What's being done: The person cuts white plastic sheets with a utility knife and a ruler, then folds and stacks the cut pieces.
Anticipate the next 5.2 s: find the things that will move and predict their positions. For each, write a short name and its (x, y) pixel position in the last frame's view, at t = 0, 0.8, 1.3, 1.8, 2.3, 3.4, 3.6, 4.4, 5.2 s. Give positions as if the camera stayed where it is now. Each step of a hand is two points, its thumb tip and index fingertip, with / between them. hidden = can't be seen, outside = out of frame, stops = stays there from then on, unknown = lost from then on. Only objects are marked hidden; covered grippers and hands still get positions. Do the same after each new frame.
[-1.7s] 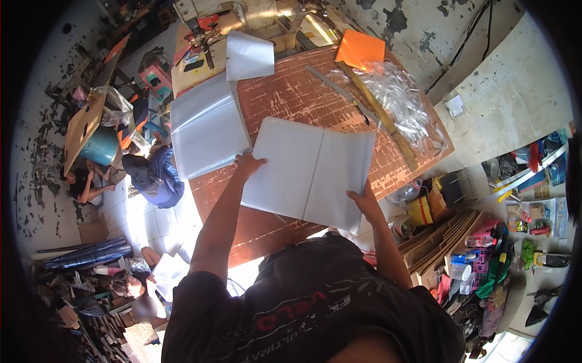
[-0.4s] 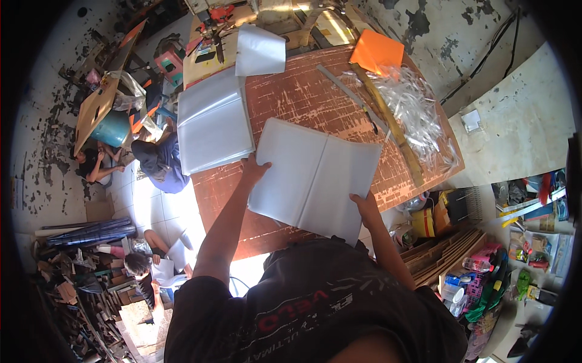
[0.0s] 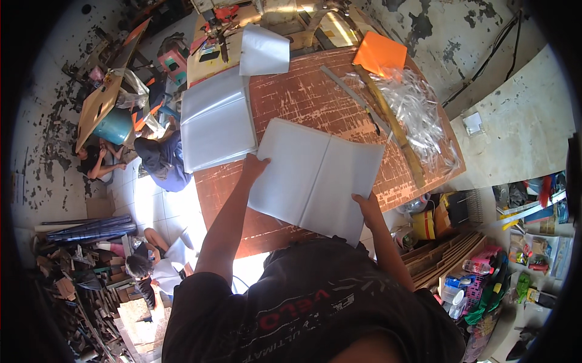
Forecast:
stack of white plastic sheets with center seam: (316, 180) (316, 180) (316, 180) (315, 180) (316, 179) (327, 107) (327, 100) (317, 131) (321, 155)
left hand: (270, 158)/(254, 156) (273, 163)/(256, 156) (268, 155)/(256, 151) (275, 164)/(267, 151) (276, 161)/(270, 152) (272, 125)/(268, 117) (273, 123)/(270, 117) (278, 81)/(270, 81) (321, 109)/(313, 102)
right hand: (354, 193)/(356, 184) (353, 192)/(356, 182) (355, 192)/(357, 184) (354, 191)/(355, 186) (356, 189)/(356, 183) (377, 134)/(378, 129) (380, 132)/(381, 126) (367, 168)/(371, 160) (348, 196)/(345, 195)

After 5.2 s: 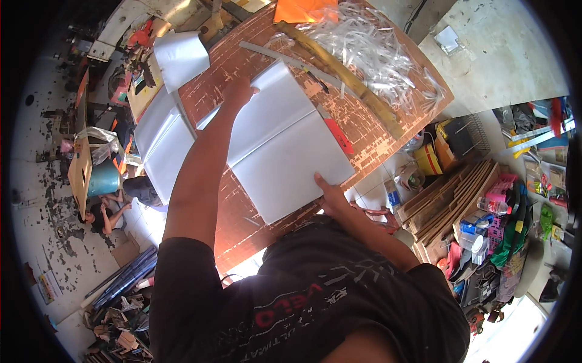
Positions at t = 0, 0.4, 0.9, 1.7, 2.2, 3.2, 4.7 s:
stack of white plastic sheets with center seam: (275, 138) (275, 138) (282, 133) (279, 130) (282, 129) (300, 121) (303, 120)
left hand: (257, 88)/(247, 83) (252, 89)/(242, 78) (241, 184)/(245, 185) (270, 203)/(272, 203) (247, 162)/(244, 158) (249, 168)/(239, 160) (240, 140)/(229, 136)
right hand: (316, 172)/(317, 168) (316, 174)/(317, 169) (330, 182)/(326, 181) (334, 186)/(329, 184) (312, 146)/(310, 140) (325, 93)/(330, 86) (320, 90)/(329, 83)

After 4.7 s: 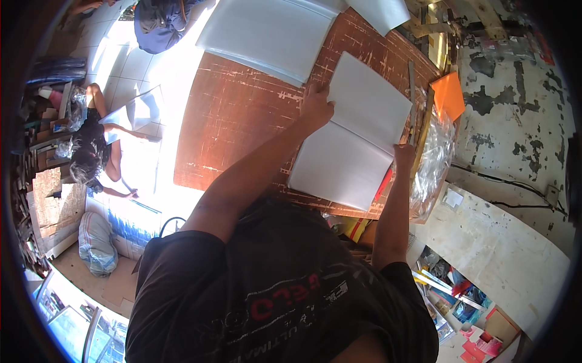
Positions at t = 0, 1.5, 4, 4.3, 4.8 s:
thin steel ruler: (412, 102) (412, 102) (423, 122) (446, 141) (359, 201)
black and yellow pen: (407, 142) (407, 142) (435, 130) (463, 152) (379, 209)
left hand: (333, 101)/(326, 83) (312, 122)/(310, 106) (295, 133)/(293, 120) (293, 136)/(288, 127) (281, 164)/(272, 165)
right hand: (394, 142)/(399, 145) (385, 178)/(388, 179) (427, 124)/(422, 124) (455, 140)/(449, 141) (372, 207)/(371, 203)

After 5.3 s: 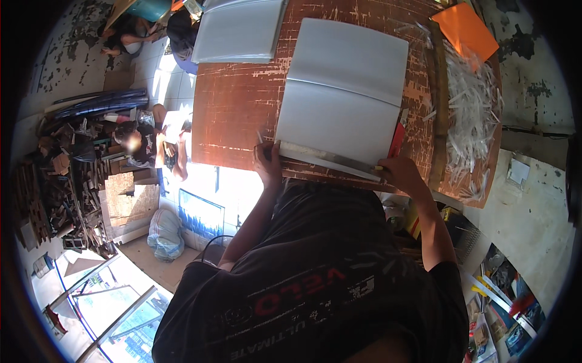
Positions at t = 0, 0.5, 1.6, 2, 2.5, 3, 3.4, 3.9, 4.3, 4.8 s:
thin steel ruler: (366, 170) (373, 173) (368, 168) (368, 169) (367, 169) (368, 168) (368, 168) (372, 171) (397, 145) (417, 66)
black and yellow pen: (384, 169) (399, 170) (413, 173) (401, 170) (399, 169) (399, 168) (400, 169) (403, 172) (427, 171) (440, 81)
left hand: (276, 141)/(271, 144) (274, 141)/(269, 143) (272, 139)/(269, 144) (273, 139)/(268, 143) (272, 139)/(268, 143) (272, 139)/(267, 143) (273, 139)/(268, 143) (272, 140)/(269, 144) (263, 104)/(258, 103) (297, 23)/(291, 25)
right hand: (377, 170)/(383, 167) (388, 176)/(396, 163) (404, 163)/(400, 158) (389, 164)/(389, 163) (387, 164)/(389, 163) (386, 164)/(388, 163) (386, 164)/(387, 164) (392, 179)/(396, 168) (417, 161)/(423, 150) (431, 77)/(435, 69)

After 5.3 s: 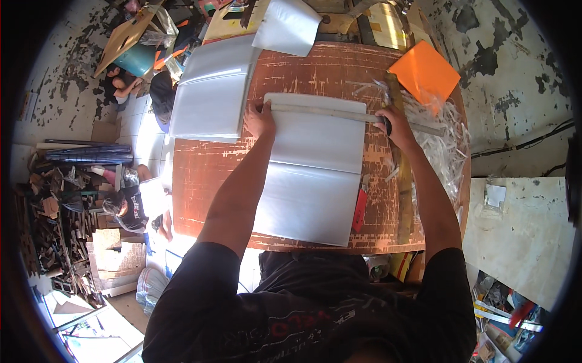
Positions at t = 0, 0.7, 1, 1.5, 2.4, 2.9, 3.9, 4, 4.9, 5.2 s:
thin steel ruler: (364, 117) (359, 120) (357, 120) (355, 121) (358, 119) (401, 119) (427, 138) stops
black and yellow pen: (386, 124) (387, 115) (379, 100) (374, 99) (376, 122) (407, 138) (414, 147) stops
wide brass straightedge: (404, 166) (404, 166) (404, 166) (404, 166) (404, 166) (404, 166) (402, 147) (403, 146) (399, 178) (361, 166)
right hand: (377, 122)/(380, 113) (376, 108)/(380, 101) (367, 102)/(368, 101) (363, 105)/(367, 107) (368, 112)/(371, 105) (409, 132)/(412, 120) (399, 215)/(415, 207) (399, 214)/(415, 207) (395, 219)/(396, 224) (357, 222)/(361, 227)

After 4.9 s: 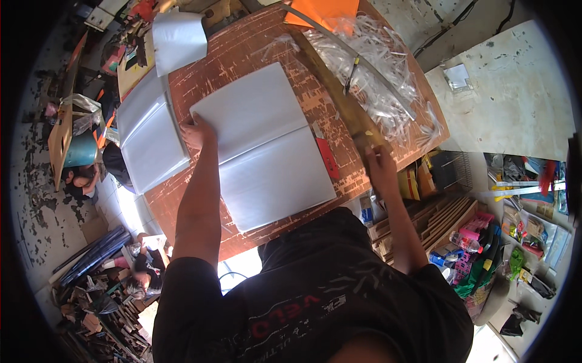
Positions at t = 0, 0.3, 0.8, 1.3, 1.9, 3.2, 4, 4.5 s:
wide brass straightedge: (346, 107) (303, 118) (292, 126) (300, 140) (307, 139) (307, 138) (300, 133) (301, 132)
left hand: (196, 111)/(191, 117) (195, 109)/(192, 116) (197, 102)/(184, 106) (295, 113)/(277, 89) (295, 120)/(281, 95) stops
right hand: (369, 147)/(373, 151) (334, 169)/(341, 172) (318, 175)/(327, 174) (327, 188)/(335, 185) (332, 197)/(339, 197) (333, 196)/(340, 195) stops

